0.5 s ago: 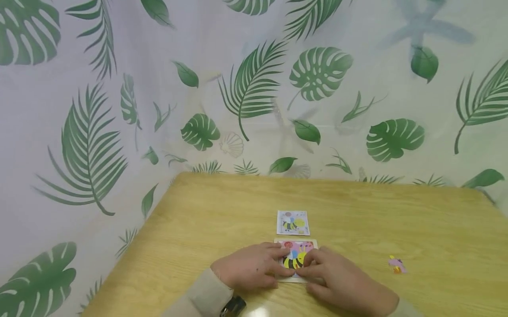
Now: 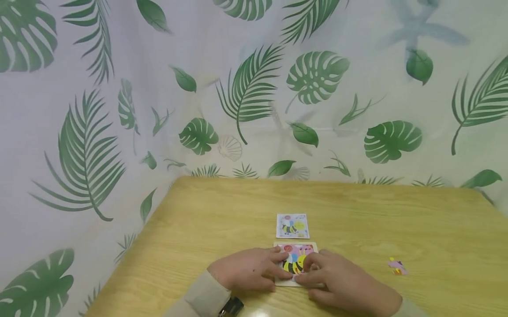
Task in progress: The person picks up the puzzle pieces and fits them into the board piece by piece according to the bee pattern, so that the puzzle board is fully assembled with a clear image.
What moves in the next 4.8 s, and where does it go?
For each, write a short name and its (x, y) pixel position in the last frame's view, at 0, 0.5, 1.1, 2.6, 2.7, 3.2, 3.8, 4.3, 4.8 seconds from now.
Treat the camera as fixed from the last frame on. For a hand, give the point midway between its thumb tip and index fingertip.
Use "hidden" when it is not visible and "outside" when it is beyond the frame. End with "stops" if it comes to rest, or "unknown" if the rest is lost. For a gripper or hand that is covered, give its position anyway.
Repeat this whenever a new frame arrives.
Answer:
right hand: (303, 274) (305, 281) (302, 281) (308, 271) (308, 271) (326, 261) (378, 252) (389, 254) (390, 257)

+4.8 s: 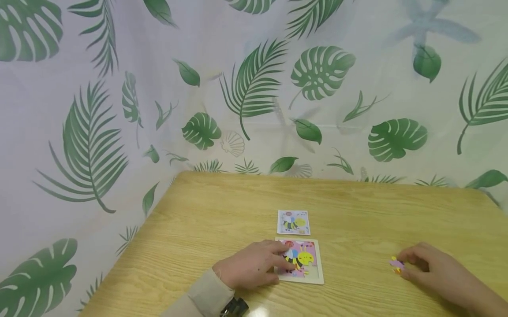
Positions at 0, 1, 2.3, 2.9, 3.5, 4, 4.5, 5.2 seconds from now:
pink and yellow puzzle piece: (397, 265) (356, 268) (310, 271) stops
right hand: (391, 256) (356, 258) (316, 262) (313, 259) (314, 264) (314, 266) (317, 266) (317, 259)

